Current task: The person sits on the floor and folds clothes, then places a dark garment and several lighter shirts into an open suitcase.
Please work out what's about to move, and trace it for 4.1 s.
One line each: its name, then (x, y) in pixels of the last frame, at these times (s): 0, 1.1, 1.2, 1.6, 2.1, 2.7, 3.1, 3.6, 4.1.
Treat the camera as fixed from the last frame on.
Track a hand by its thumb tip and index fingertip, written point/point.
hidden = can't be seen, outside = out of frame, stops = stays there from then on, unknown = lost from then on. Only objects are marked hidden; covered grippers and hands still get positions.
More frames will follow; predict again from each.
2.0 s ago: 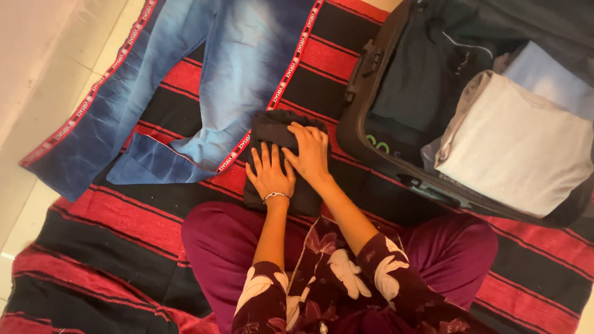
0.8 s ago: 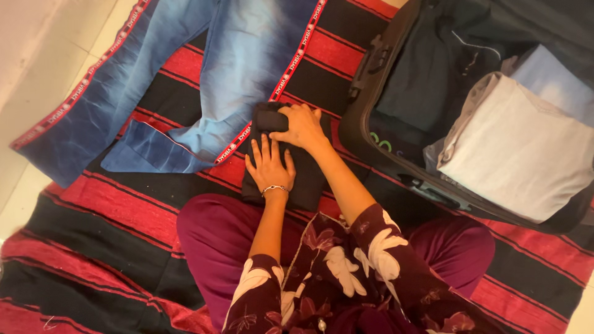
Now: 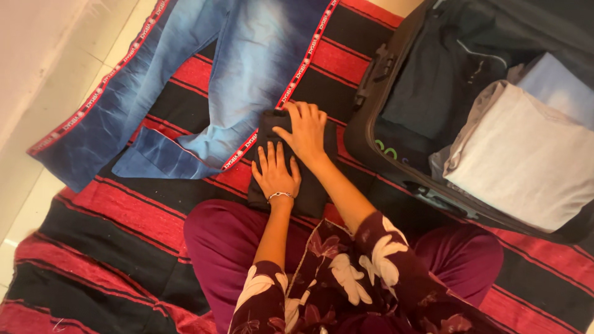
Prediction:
left hand: (292, 158)/(278, 142) (294, 159)/(280, 142) (288, 150)/(280, 137) (256, 193)/(258, 183) (263, 182)/(264, 177) (273, 183)/(259, 178) (270, 187)/(257, 176) (298, 177)/(282, 158) (327, 158)/(323, 134)
right hand: (277, 128)/(286, 110) (327, 175)/(337, 165) (321, 177)/(333, 170) (315, 191)/(337, 174) (300, 210)/(302, 193) (301, 211)/(299, 199) (303, 212)/(302, 202) (294, 222)/(292, 205) (307, 195)/(314, 177)

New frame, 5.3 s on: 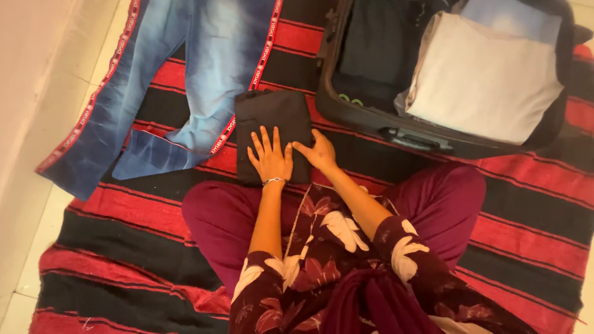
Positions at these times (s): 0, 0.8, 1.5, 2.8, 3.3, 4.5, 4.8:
folded black garment: (273, 137) (245, 156) (285, 158) outside (393, 27) (389, 26) (385, 31)
left hand: (290, 144)/(275, 128) (227, 167)/(249, 147) (257, 161)/(284, 148) (370, 55)/(375, 50) (376, 64)/(374, 56) (364, 65)/(347, 45) (411, 56)/(412, 22)
right hand: (295, 145)/(305, 133) (255, 219)/(236, 204) (326, 165)/(324, 156) unknown

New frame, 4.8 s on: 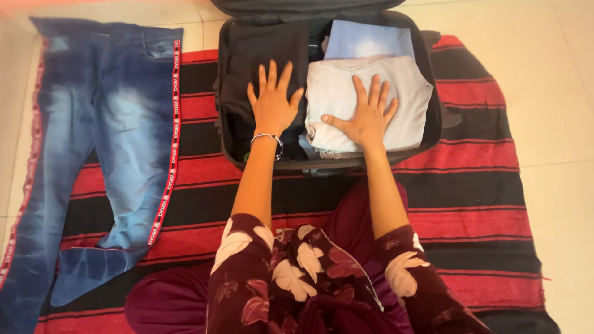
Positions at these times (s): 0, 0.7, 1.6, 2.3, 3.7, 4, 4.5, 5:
folded pale grey jeans: (368, 104) (368, 104) (368, 104) (368, 104) (363, 105) (369, 95) (297, 54) (267, 81)
left hand: (299, 93)/(287, 66) (297, 62)/(289, 43) (288, 95)/(277, 76) (289, 112)/(281, 92) (333, 92)/(325, 70) (339, 82)/(330, 59) (258, 55)/(238, 34) (240, 103)/(219, 105)
right hand: (322, 121)/(357, 77) (319, 124)/(354, 78) (319, 124)/(354, 78) (320, 123)/(355, 79) (363, 114)/(368, 107) (371, 112)/(373, 104) (372, 110)/(377, 102) (347, 116)/(349, 109)

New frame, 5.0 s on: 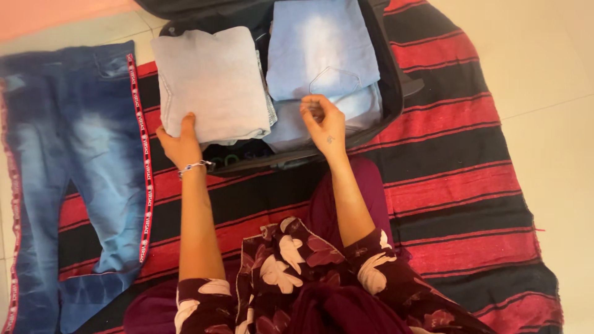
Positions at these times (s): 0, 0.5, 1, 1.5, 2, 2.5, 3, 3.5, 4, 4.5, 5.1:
folded pale grey jeans: (212, 85) (205, 86) (206, 89) (212, 93) (212, 93) (226, 96) (222, 90) (223, 87) (222, 90) (212, 91) (212, 91)
left hand: (190, 113)/(170, 118) (190, 119)/(167, 123) (199, 131)/(185, 126) (271, 124)/(257, 107) (266, 120)/(255, 109) (194, 82)/(164, 79) (188, 89)/(175, 75) (191, 92)/(176, 77) (191, 74)/(173, 68) (204, 71)/(181, 55) (234, 100)/(215, 84)
right hand: (301, 109)/(303, 101) (237, 125)/(263, 104) (263, 132)/(277, 109) (310, 154)/(322, 103) (310, 140)/(323, 103) (312, 125)/(324, 105) (295, 103)/(300, 91) (239, 69)/(248, 51) (238, 63)/(259, 23) (234, 66)/(234, 32) (230, 82)/(233, 54)

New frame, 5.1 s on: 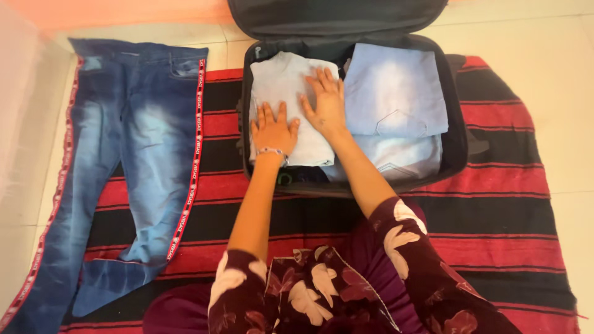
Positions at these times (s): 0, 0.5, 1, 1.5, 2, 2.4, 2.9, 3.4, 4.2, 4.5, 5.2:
left hand: (295, 119)/(280, 101) (295, 124)/(283, 104) (292, 123)/(281, 103) (293, 124)/(282, 104) (296, 150)/(278, 120) (279, 149)/(275, 117) (283, 150)/(277, 122) (291, 140)/(282, 130) (292, 150)/(284, 141) (294, 150)/(286, 141) (292, 148)/(286, 151)
right hand: (297, 102)/(305, 77) (290, 109)/(301, 82) (289, 114)/(294, 90) (310, 166)/(296, 126) (318, 149)/(299, 121) (313, 157)/(296, 122) (309, 151)/(296, 120) (306, 115)/(303, 94) (279, 94)/(280, 71) (259, 94)/(260, 74) (272, 126)/(274, 100)

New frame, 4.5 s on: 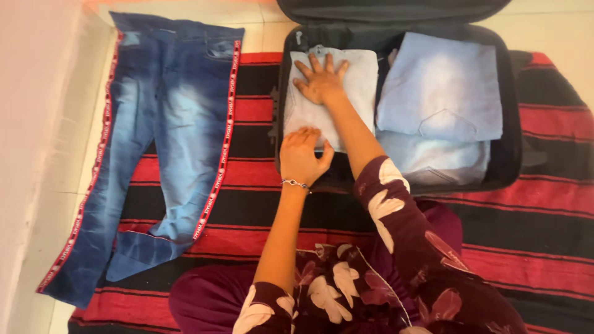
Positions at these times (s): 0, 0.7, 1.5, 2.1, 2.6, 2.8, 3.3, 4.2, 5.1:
blue jeans with red side stripes: (154, 135) (154, 135) (159, 134) (153, 141) (171, 161) (175, 160) (182, 169) (212, 197) (229, 219)
left hand: (326, 141)/(319, 131) (325, 138)/(318, 141) (187, 191)/(171, 191) (180, 221)/(185, 219) (205, 201)/(180, 209) (220, 202)/(212, 197) (215, 226)/(236, 216) (190, 201)/(185, 193) (221, 193)/(211, 185)
right hand: (295, 82)/(298, 62) (305, 115)/(309, 89) (326, 165)/(325, 160) (332, 167)/(331, 161) (327, 179)/(326, 174) (288, 219)/(285, 217) (255, 167)/(254, 150) (319, 218)/(322, 208) (242, 176)/(234, 164)

